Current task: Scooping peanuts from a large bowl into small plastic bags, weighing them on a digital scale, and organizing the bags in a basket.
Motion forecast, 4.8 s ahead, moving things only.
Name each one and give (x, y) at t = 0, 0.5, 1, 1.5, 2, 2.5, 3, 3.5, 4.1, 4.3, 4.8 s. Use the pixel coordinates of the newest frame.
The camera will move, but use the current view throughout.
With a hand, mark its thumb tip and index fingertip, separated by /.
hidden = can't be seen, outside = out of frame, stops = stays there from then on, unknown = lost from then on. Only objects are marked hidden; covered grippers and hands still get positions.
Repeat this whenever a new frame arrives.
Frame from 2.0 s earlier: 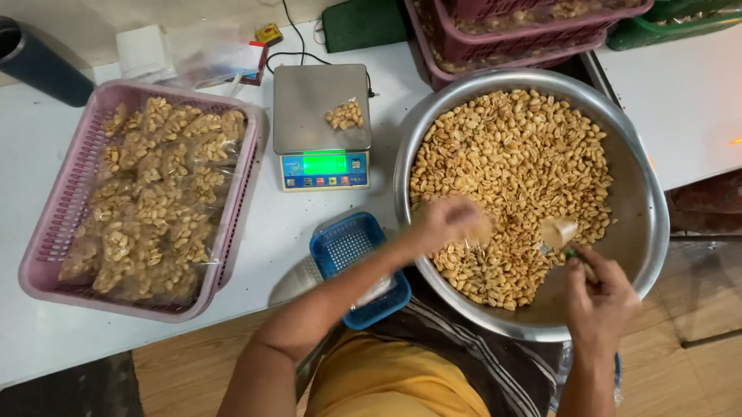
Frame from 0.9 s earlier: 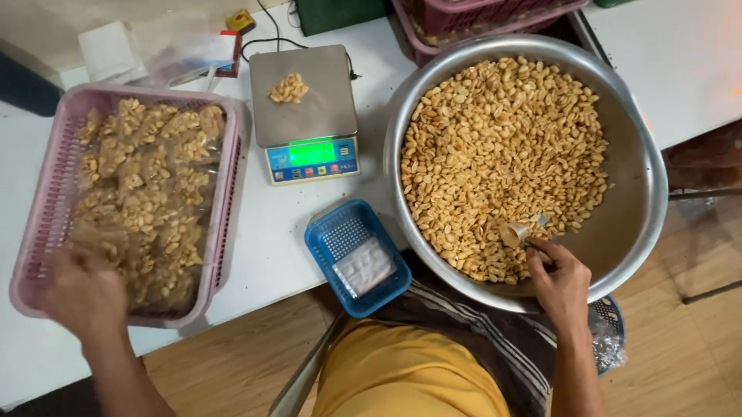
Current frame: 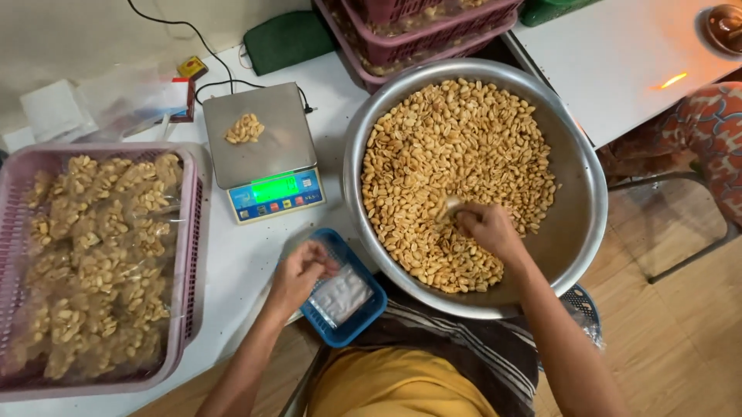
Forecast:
small scoop with green handle: (453, 207) (449, 217) (443, 213) (485, 195) (476, 236) (480, 242) (505, 202) (457, 238) (445, 215) (451, 212) (438, 242)
small clear peanut bag: (245, 129) (245, 129) (245, 129) (245, 129) (245, 129) (110, 185) hidden hidden hidden hidden hidden
small clear peanut bag: (326, 266) (410, 226) (418, 233) (433, 229) (295, 126) stops
small clear peanut bag: hidden hidden hidden hidden hidden hidden hidden (331, 261) (417, 237) (422, 247) (403, 219)
left hand: (322, 265)/(324, 258) (407, 235)/(407, 233) (429, 235)/(424, 224) (439, 232)/(438, 213) (301, 137)/(300, 137) (95, 196)/(93, 193) (337, 278)/(313, 259) (335, 264)/(337, 255) (428, 249)/(420, 236) (427, 243)/(433, 227) (417, 223)/(412, 220)
right hand: (462, 220)/(453, 214) (484, 224)/(473, 221) (472, 231)/(462, 220) (498, 222)/(495, 210) (489, 255)/(484, 241) (493, 259)/(489, 248) (517, 212)/(513, 207) (470, 248)/(462, 243) (470, 236)/(463, 224) (468, 238)/(462, 226) (460, 242)/(453, 241)

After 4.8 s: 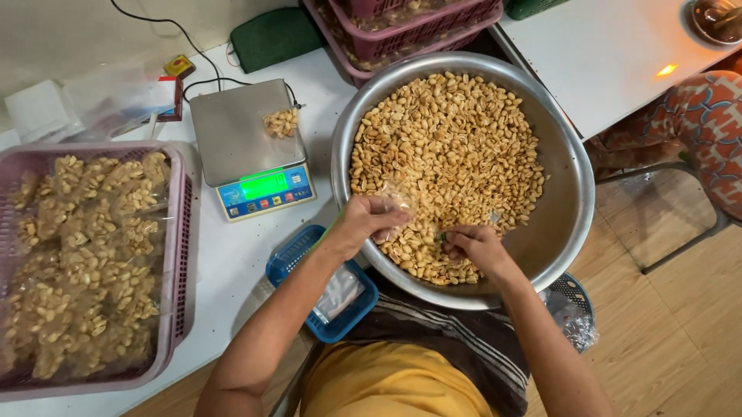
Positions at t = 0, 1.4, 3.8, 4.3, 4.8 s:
small scoop with green handle: (430, 236) (469, 195) (495, 209) (420, 236) (441, 213)
small clear peanut bag: (393, 213) (427, 230) hidden hidden hidden
left hand: (407, 217)/(403, 214) (429, 232)/(432, 224) unknown
right hand: (452, 236)/(444, 235) (501, 217)/(491, 205) (486, 224)/(482, 223) (428, 235)/(420, 235) (463, 221)/(450, 220)

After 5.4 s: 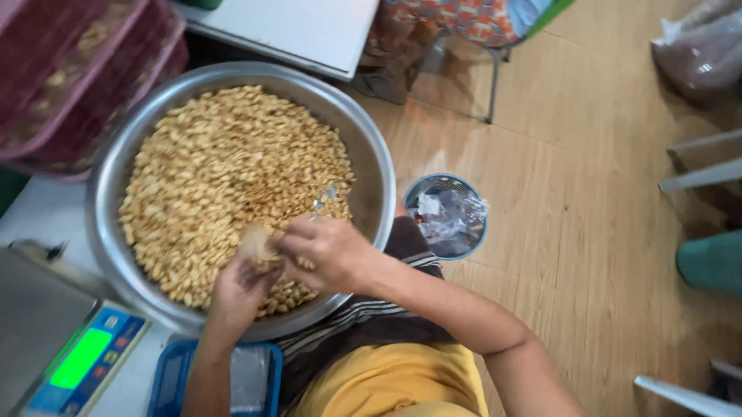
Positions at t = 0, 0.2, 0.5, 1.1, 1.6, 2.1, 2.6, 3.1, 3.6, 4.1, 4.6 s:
small scoop with green handle: (259, 240) (278, 211) (302, 227) (286, 243) (289, 245) (297, 156) (281, 249) (254, 236) (228, 252) (226, 248) (262, 206)
small clear peanut bag: (263, 264) (274, 269) (111, 238) (14, 279) stops
small clear peanut bag: hidden hidden hidden hidden hidden hidden (197, 350) (210, 289) (224, 279) (244, 261) (231, 281)
left hand: (279, 272)/(271, 243) (271, 266)/(269, 260) (89, 244)/(96, 250) outside outside (242, 366)/(223, 374) (189, 348)/(194, 337) (223, 285)/(220, 287) (243, 280)/(235, 269) (260, 269)/(248, 247) (230, 271)/(229, 261)
right hand: (279, 256)/(273, 243) (307, 232)/(291, 219) (320, 236)/(314, 227) (310, 245)/(302, 236) (310, 244)/(303, 238) (307, 173)/(308, 173) (297, 231)/(295, 234) (280, 215)/(274, 214) (259, 238)/(251, 237) (264, 245)/(247, 241) (287, 217)/(280, 210)

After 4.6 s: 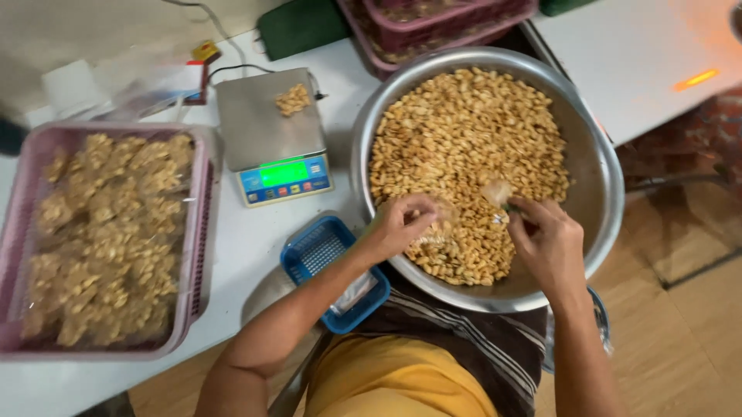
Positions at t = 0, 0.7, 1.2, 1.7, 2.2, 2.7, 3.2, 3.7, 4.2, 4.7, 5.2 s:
small scoop with green handle: (496, 192) (478, 236) (477, 234) (534, 204) (452, 243) (451, 213) (489, 207) (470, 227) (475, 232) (494, 206) (464, 211)
small clear peanut bag: (292, 100) (299, 105) (42, 268) (32, 279) stops
small clear peanut bag: (435, 224) (247, 111) (247, 111) (247, 111) (247, 111) (247, 111) (247, 111) (245, 113) (74, 121) (61, 169) (61, 169)
small clear peanut bag: hidden hidden hidden hidden (366, 242) (422, 234) (432, 233) (296, 114) stops
left hand: (436, 215)/(439, 208) (292, 112)/(292, 113) (62, 281)/(44, 282) (347, 267)/(334, 265) (375, 244)/(378, 246) (439, 242)/(435, 219) (437, 217)/(439, 214) (279, 135)/(274, 108) (44, 114)/(45, 109) (243, 187)/(238, 174) (338, 263)/(336, 267)
right hand: (508, 216)/(506, 206) (496, 250)/(490, 240) (497, 249)/(491, 239) (532, 217)/(534, 215) (480, 242)/(473, 245) (472, 237)/(466, 225) (496, 233)/(494, 222) (481, 242)/(478, 231) (495, 247)/(489, 237) (511, 216)/(513, 228) (476, 224)/(470, 220)

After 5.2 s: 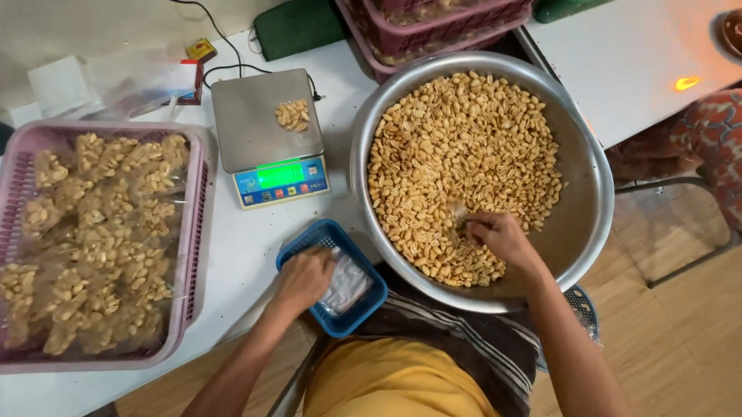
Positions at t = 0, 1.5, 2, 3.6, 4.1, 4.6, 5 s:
small scoop with green handle: (459, 213) (441, 237) (455, 206) (470, 207) (473, 209) (480, 223) (484, 208)
small clear peanut bag: (292, 115) (292, 115) (292, 115) (404, 218) (433, 235) (13, 285) (28, 335)
small clear peanut bag: hidden (413, 217) (426, 238) (235, 118) stops
left hand: (334, 266)/(332, 271) (426, 216)/(421, 206) (437, 233)/(436, 219) (413, 237)/(406, 193) (433, 256)/(448, 214) (51, 298)/(43, 301) (310, 261)/(288, 247)
right hand: (472, 226)/(465, 222) (466, 238)/(458, 239) (479, 230)/(473, 216) (498, 229)/(490, 217) (503, 229)/(495, 216) (507, 236)/(497, 232) (506, 214)/(502, 219)

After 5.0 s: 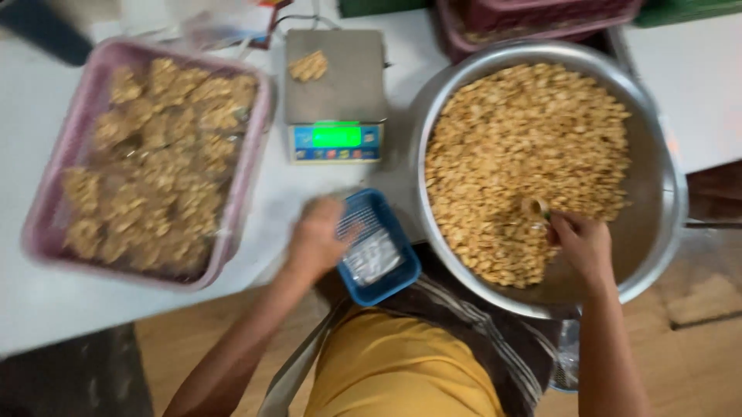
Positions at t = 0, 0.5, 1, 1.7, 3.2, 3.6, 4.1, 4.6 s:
small scoop with green handle: (537, 208) (518, 196) (503, 214) (492, 234) (531, 210) (506, 220) (503, 223) (492, 215)
small clear peanut bag: (308, 66) (308, 66) (308, 66) (308, 66) (308, 66) (313, 62) (420, 155) (455, 196)
small clear peanut bag: hidden hidden hidden (397, 227) (448, 119) (373, 88) stops
left hand: (352, 225)/(332, 207) (372, 251)/(357, 242) (380, 251)/(380, 236) (394, 220)/(403, 222) (446, 118)/(449, 119) (313, 86)/(310, 75) (422, 167)/(411, 139) (456, 223)/(458, 178)
right hand: (560, 219)/(554, 224) (518, 215)/(511, 208) (535, 225)/(527, 223) (517, 237)/(508, 235) (559, 233)/(547, 223) (516, 239)/(511, 229) (531, 241)/(522, 230) (516, 232)/(507, 223)

